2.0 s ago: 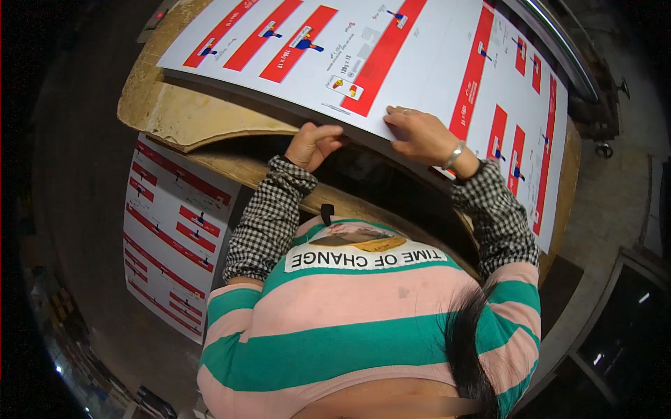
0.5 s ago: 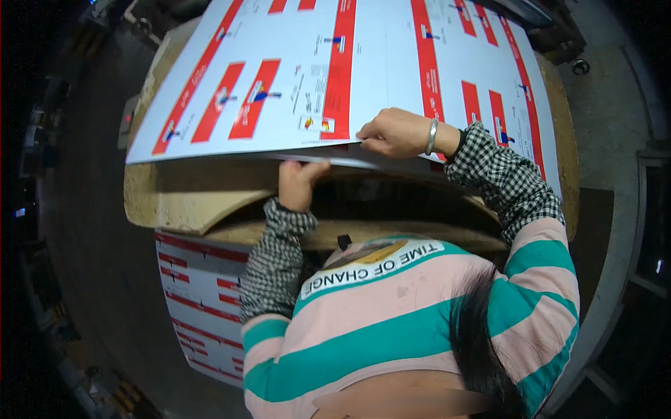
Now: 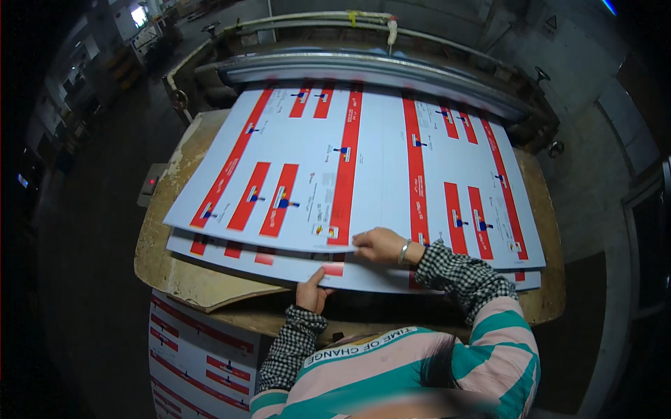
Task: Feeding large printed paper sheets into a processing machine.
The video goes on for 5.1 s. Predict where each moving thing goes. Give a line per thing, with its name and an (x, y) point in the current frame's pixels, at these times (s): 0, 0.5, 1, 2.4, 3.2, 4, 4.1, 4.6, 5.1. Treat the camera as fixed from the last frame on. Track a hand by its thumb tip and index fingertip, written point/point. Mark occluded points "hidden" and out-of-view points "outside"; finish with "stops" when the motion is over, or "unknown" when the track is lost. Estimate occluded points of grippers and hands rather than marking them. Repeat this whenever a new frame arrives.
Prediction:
red and white printed sheet: (377, 152) (383, 116) hidden hidden hidden hidden hidden hidden hidden
red and white printed sheet: (362, 277) (378, 189) (371, 188) hidden hidden hidden hidden hidden hidden
red and white printed sheet: hidden hidden hidden (349, 261) (377, 192) hidden hidden hidden hidden
red and white printed sheet: hidden hidden hidden hidden hidden (363, 203) (365, 205) (370, 152) hidden
red and white printed sheet: hidden hidden hidden hidden hidden (348, 286) (350, 278) (361, 236) (353, 205)
left hand: (322, 271)/(322, 262) (320, 299)/(323, 292) (316, 287)/(320, 283) (317, 289)/(321, 281) (310, 290)/(314, 280) (309, 291)/(316, 283) (308, 294)/(314, 284) (312, 286)/(314, 278) (331, 284)/(340, 276)
right hand: (359, 253)/(361, 248) (364, 298)/(353, 281) (362, 297)/(353, 282) (358, 257)/(361, 245) (361, 297)/(356, 288) (361, 284)/(356, 278) (358, 293)/(353, 286) (351, 277)/(349, 255) (364, 288)/(355, 279)

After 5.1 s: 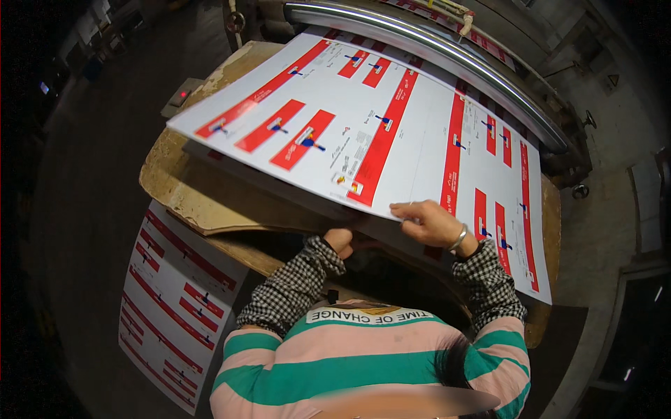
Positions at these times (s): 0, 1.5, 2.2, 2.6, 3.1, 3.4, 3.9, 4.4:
red and white printed sheet: hidden (438, 140) (439, 90) hidden hidden hidden hidden hidden
red and white printed sheet: hidden hidden (422, 143) (420, 152) (420, 144) (423, 124) (450, 88) hidden
red and white printed sheet: hidden hidden hidden hidden hidden (375, 228) (428, 140) (429, 137)
left hand: (364, 219)/(375, 214) (348, 223)/(353, 215) (370, 245)/(371, 230) (371, 241)/(373, 229) (362, 238)/(370, 230) (366, 232)/(371, 223) (373, 246)/(376, 231) (369, 244)/(369, 234)
right hand: (408, 225)/(398, 214) (385, 237)/(384, 234) (385, 254)/(381, 211) (385, 247)/(385, 204) (397, 235)/(393, 231) (393, 214)/(392, 214) (397, 246)/(392, 228) (392, 239)/(388, 230)

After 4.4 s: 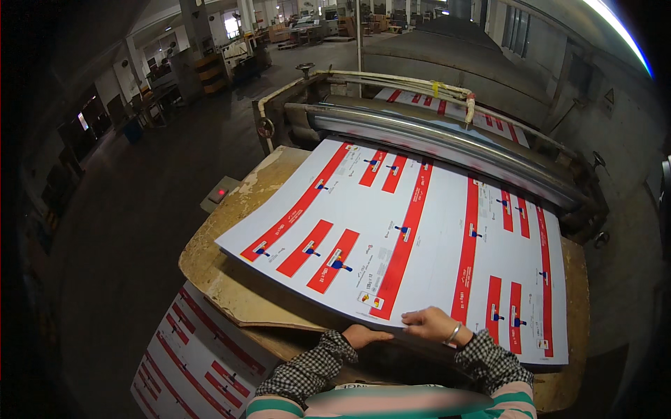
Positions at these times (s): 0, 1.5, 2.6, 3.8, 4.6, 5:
red and white printed sheet: hidden (425, 273) (439, 208) hidden hidden hidden
red and white printed sheet: hidden hidden (426, 261) (434, 190) hidden hidden
red and white printed sheet: hidden hidden hidden (427, 246) (438, 206) hidden
red and white printed sheet: hidden hidden hidden hidden (425, 279) (434, 239)
left hand: (388, 336)/(390, 327) (390, 337)/(393, 322) (391, 338)/(394, 321) (392, 339)/(393, 323) (388, 339)/(390, 313) (388, 340)/(392, 324)
right hand: (409, 330)/(406, 322) (401, 340)/(397, 299) (401, 337)/(396, 303) (408, 324)/(401, 309) (393, 334)/(389, 298) (401, 332)/(400, 296)

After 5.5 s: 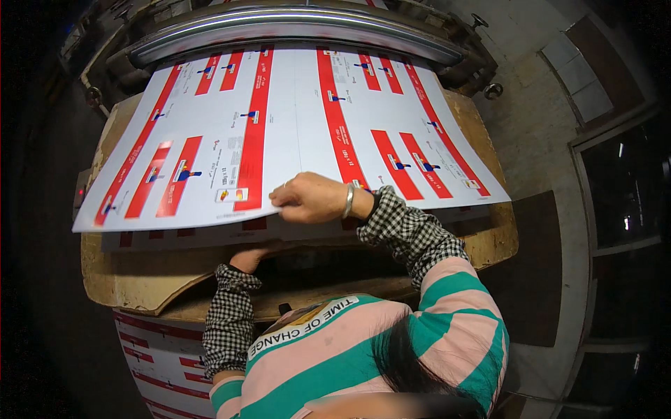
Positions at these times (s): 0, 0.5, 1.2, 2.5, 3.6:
red and white printed sheet: (294, 113) (299, 91) hidden hidden hidden
red and white printed sheet: hidden (296, 207) (292, 109) hidden hidden
left hand: (277, 245)/(275, 234) (281, 242)/(277, 228) (273, 245)/(272, 234) (269, 258)/(265, 250) outside
right hand: (287, 210)/(288, 207) (280, 182)/(289, 165) (286, 226)/(280, 218) (277, 207)/(271, 196) (208, 330)/(212, 314)

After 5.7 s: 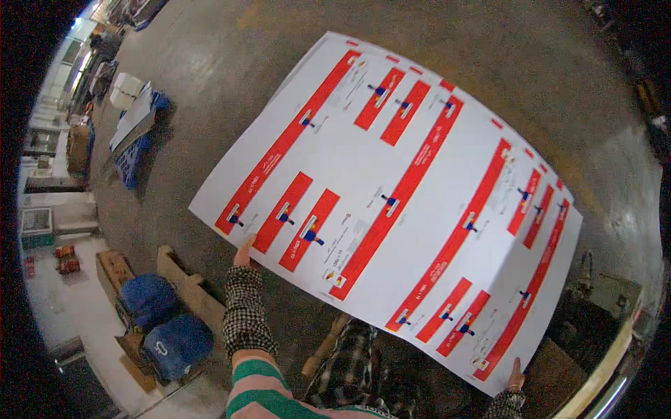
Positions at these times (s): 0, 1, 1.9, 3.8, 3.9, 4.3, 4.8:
stack of printed sheets: (425, 209) hidden (368, 346) (377, 221) (378, 221) (423, 256) (352, 307)
maroon cushioned stool: hidden hidden hidden (247, 287) (247, 289) (240, 314) (240, 314)
left hand: (250, 237)/(261, 235) (232, 296)/(230, 260) (294, 104)/(305, 85) (349, 73)/(358, 77) (349, 73)/(358, 77) (346, 78)/(356, 82) (343, 16)/(349, 22)
right hand: (508, 366)/(518, 358) outside outside/(372, 416) (285, 318)/(278, 323) (285, 318)/(279, 323) (298, 361)/(298, 353) (323, 405)/(332, 397)

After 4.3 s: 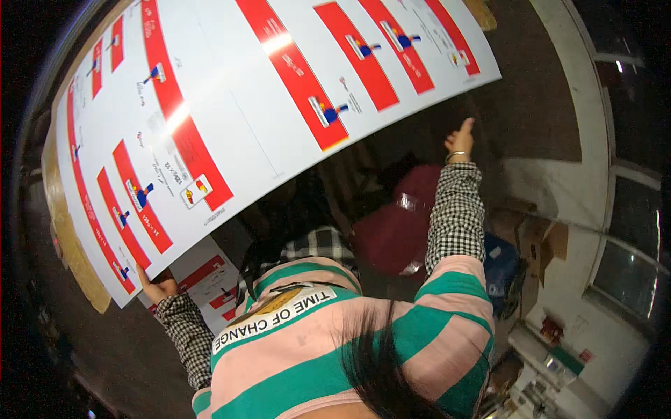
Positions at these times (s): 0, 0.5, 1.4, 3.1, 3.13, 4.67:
stack of printed sheets: (218, 68) (178, 38) (163, 17) (209, 26) (207, 26) outside
left hand: (136, 263)/(141, 253) (116, 301)/(120, 294) (86, 297)/(92, 303) (215, 211)/(226, 195) (216, 211)/(225, 194) (205, 195)/(209, 183)
right hand: (474, 119)/(468, 128) (502, 60)/(489, 59) (528, 33)/(523, 32) (537, 44)/(541, 55) (536, 44)/(540, 55) (502, 49)/(509, 63)

